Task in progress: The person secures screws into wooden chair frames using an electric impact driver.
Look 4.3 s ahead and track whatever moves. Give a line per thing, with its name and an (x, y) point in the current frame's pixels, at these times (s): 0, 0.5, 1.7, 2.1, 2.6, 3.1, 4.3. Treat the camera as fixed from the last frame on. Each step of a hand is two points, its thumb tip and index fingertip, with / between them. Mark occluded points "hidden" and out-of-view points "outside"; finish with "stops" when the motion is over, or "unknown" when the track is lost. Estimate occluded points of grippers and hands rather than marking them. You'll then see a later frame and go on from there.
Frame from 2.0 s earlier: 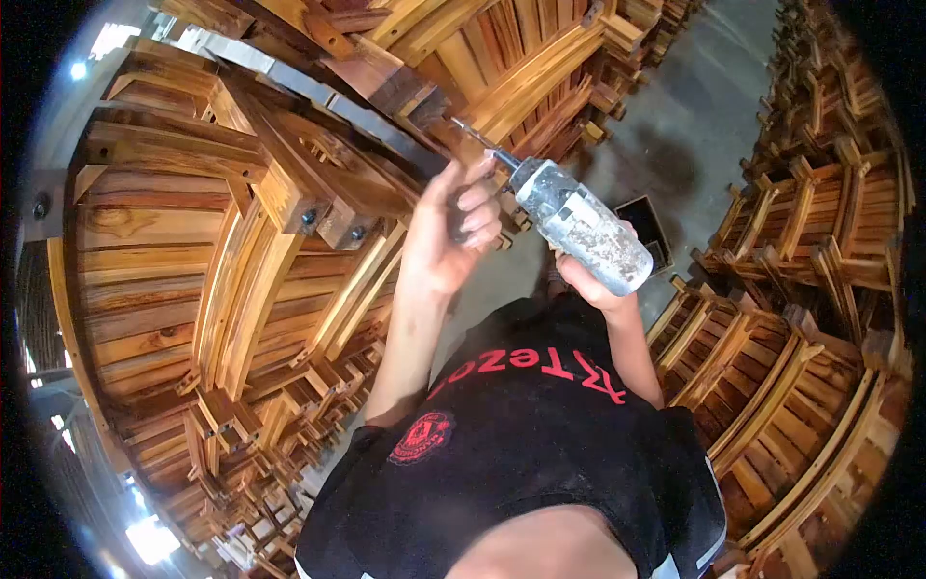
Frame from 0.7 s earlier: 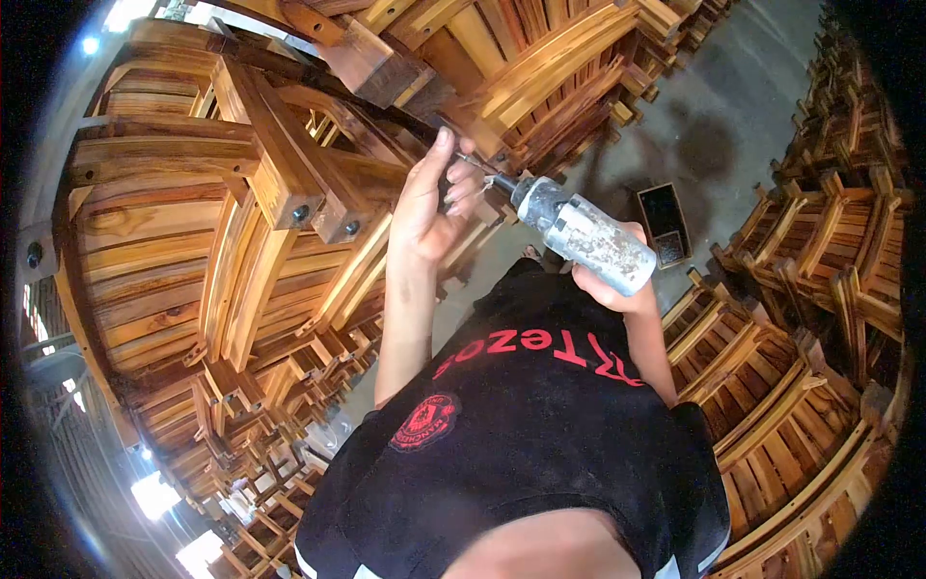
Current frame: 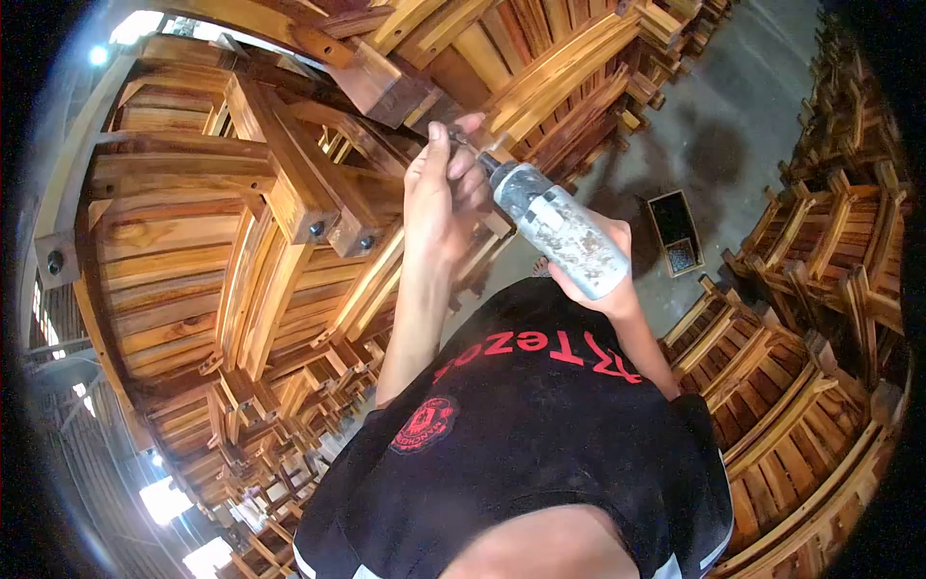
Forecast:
black foot pad with screw: (453, 136) (447, 123) (449, 117) (440, 117) (435, 118) (430, 122) (423, 122)
left hand: (439, 124)/(476, 122) (438, 128)/(472, 119) (420, 150)/(435, 143) (434, 108)/(432, 104) (427, 113)/(427, 102) (424, 118)/(422, 100) (457, 180)/(479, 165)
right hand: (548, 267)/(555, 219) (542, 259)/(546, 211) (551, 256)/(553, 217) (550, 255)/(551, 221) (546, 247)/(547, 221) (541, 255)/(540, 210) (536, 245)/(531, 226)

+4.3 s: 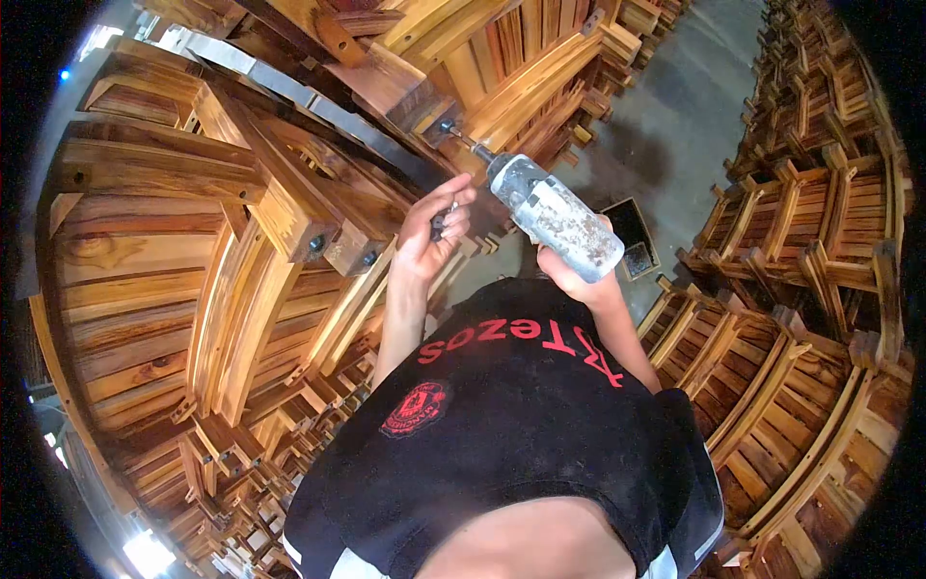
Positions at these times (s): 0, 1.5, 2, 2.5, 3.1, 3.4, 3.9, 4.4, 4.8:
worn silver impact driver: (556, 217) (559, 215) (561, 216) (561, 215) (564, 219) (563, 242) (571, 248) (573, 257) (576, 274)
handful of black screw-in feet: (438, 223) hidden hidden hidden hidden hidden (460, 214) (448, 241) (445, 231)
left hand: (447, 194)/(466, 179) (459, 194)/(467, 193) (469, 184)/(480, 183) (462, 183)/(472, 184) (440, 169)/(463, 180) (422, 152)/(451, 161) (450, 154)/(485, 154) (452, 212)/(470, 196) (433, 192)/(462, 194)
right hand: (541, 250)/(538, 232) (543, 256)/(543, 234) (544, 260)/(543, 228) (545, 257)/(544, 229) (548, 261)/(545, 236) (547, 286)/(549, 252) (555, 279)/(555, 265) (550, 289)/(554, 275) (557, 304)/(554, 294)

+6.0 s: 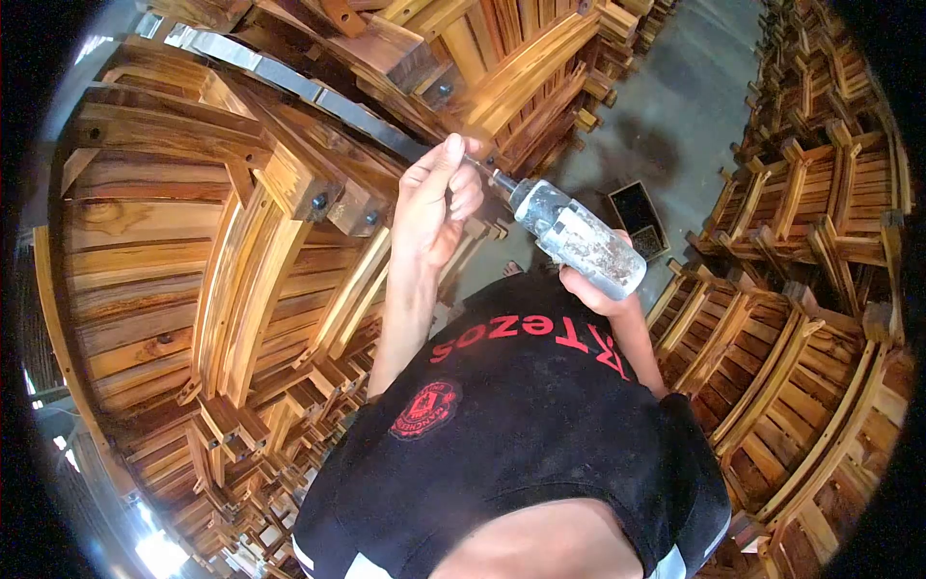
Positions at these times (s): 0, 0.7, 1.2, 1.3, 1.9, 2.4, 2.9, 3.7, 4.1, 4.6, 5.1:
worn silver impact driver: (577, 239) (565, 182) (561, 177) (562, 178) (566, 170) (563, 164) (557, 165) (550, 160) (551, 158) (627, 184) (613, 236)
handful of black screw-in feet: (447, 195) (447, 156) (444, 154) hidden hidden hidden hidden hidden hidden (483, 225) (533, 224)
black foot pad with screw: (448, 121) (441, 79) (440, 74) (445, 70) (443, 70) (440, 71) (439, 67) (432, 67) stops
left hand: (452, 142)/(477, 148) (447, 86)/(476, 72) (451, 86)/(476, 70) (447, 106)/(468, 93) (358, 20)/outside (339, 2)/outside (340, 4)/outside (331, 1)/outside (292, 55)/(292, 22) (494, 204)/(527, 167) (550, 197)/(570, 191)
right hand: (562, 273)/(561, 250) (557, 217)/(553, 191) (550, 213)/(550, 179) (553, 211)/(550, 178) (557, 210)/(552, 188) (556, 212)/(550, 174) (549, 211)/(545, 173) (544, 203)/(537, 166) (545, 201)/(537, 161) (613, 212)/(629, 192) (605, 253)/(618, 247)

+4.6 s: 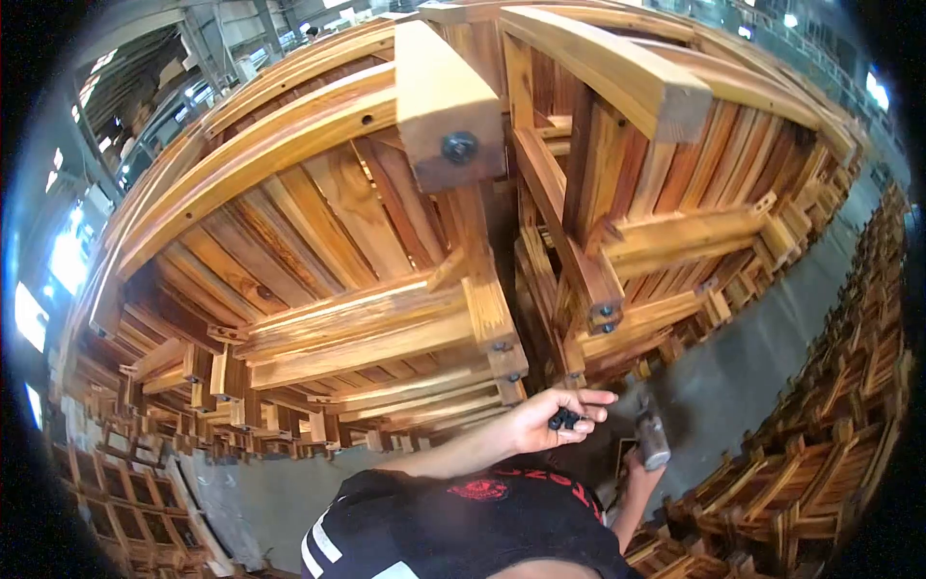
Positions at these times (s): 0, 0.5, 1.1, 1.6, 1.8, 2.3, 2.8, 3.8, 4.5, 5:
worn silver impact driver: (651, 437) (616, 470) (609, 469) (608, 478) (615, 473) (626, 458) (649, 443) (657, 446) (644, 454) (641, 452)
handful of black screw-in feet: (564, 420) (581, 434) (565, 438) (555, 440) (571, 429) hidden hidden (604, 384) (609, 378) (610, 385)
left hand: (581, 412)/(611, 400) (604, 423)/(617, 425) (579, 409)/(579, 424) (571, 420)/(573, 435) (584, 408)/(587, 418) (614, 374)/(609, 391) (639, 358)/(644, 371) (620, 364)/(629, 373) (629, 350)/(634, 368) (632, 353)/(639, 365)
right hand: (630, 452)/(649, 443) (603, 479)/(614, 480) (595, 483)/(602, 481) (592, 490)/(603, 489) (598, 483)/(608, 477) (601, 472)/(614, 461) (621, 461)/(635, 440) (625, 462)/(638, 443) (616, 471)/(628, 451) (616, 465)/(626, 454)

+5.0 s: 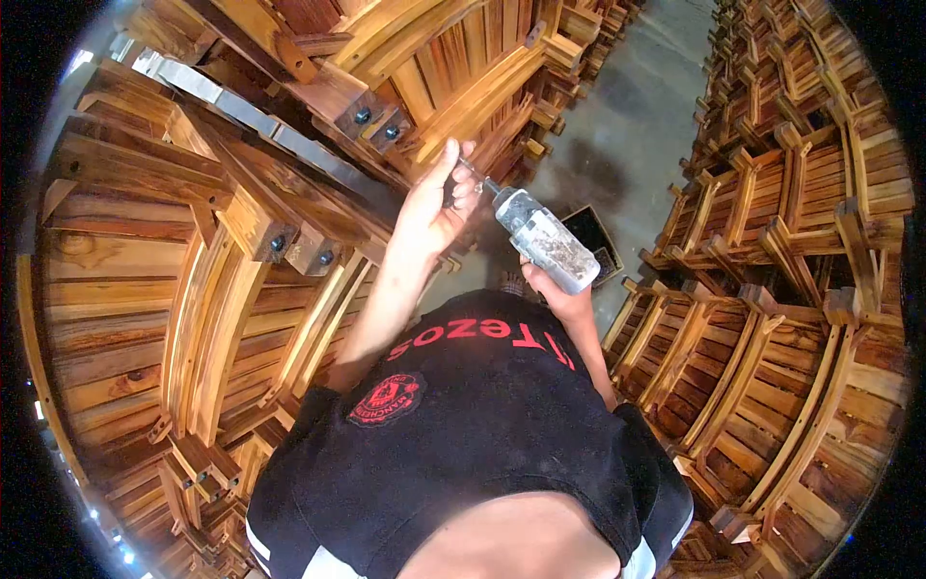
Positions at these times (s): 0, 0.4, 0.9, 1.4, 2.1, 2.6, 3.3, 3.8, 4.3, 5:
worn silver impact driver: (547, 240) (559, 224) (555, 180) outside outside outside hidden hidden hidden hidden
handful of black screw-in feet: (449, 191) (438, 182) (330, 142) (211, 21) outside hidden hidden hidden hidden hidden
left hand: (447, 142)/(470, 148) (426, 115)/(457, 118) (286, 43)/(340, 31) unknown
right hand: (527, 271)/(530, 251) (533, 265)/(532, 242) (516, 239)/(515, 211) (473, 88)/(474, 7) (476, 19)/outside (517, 26)/outside outside outside outside outside

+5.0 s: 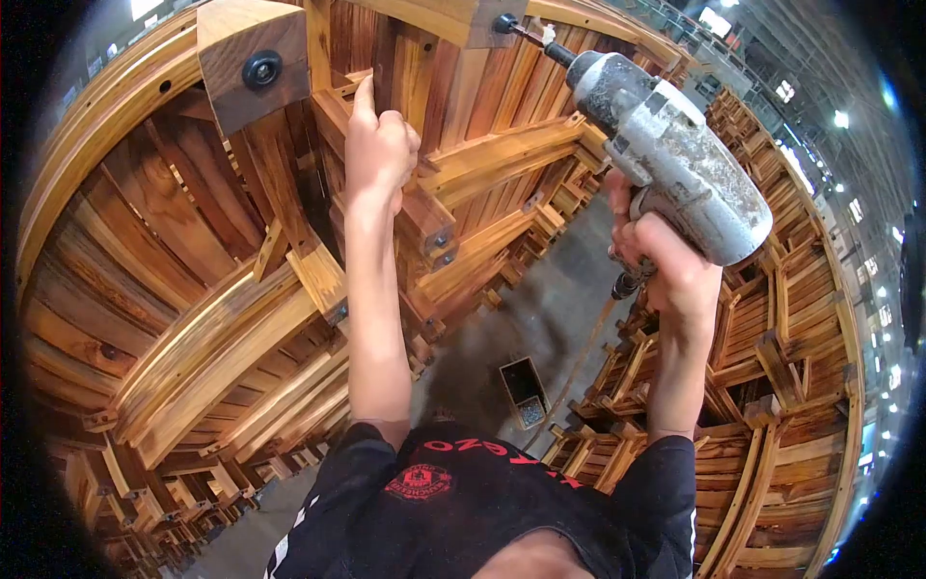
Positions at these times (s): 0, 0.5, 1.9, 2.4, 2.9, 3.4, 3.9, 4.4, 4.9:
worn silver impact driver: (671, 156) (669, 150) (676, 149) (554, 398) (564, 446) (570, 475) (579, 442) (584, 417) hidden
handful of black screw-in feet: hidden hidden hidden (480, 403) (520, 400) (593, 381) (581, 333) (573, 292) (593, 298)
left hand: (394, 120)/(368, 83) (393, 115)/(369, 79) (400, 123)/(385, 93) (491, 388)/(507, 389) (531, 389)/(542, 396) (604, 371)/(610, 380) (592, 322)/(594, 333) (581, 281)/(582, 291) (600, 292)/(604, 298)
right hand: (639, 238)/(623, 189) (634, 229)/(624, 176) (643, 236)/(628, 188) (540, 415)/(542, 411) (533, 507)/(536, 510) (561, 485)/(562, 490) (571, 442)/(570, 454) (590, 449)/(589, 462) (596, 437)/(597, 447)

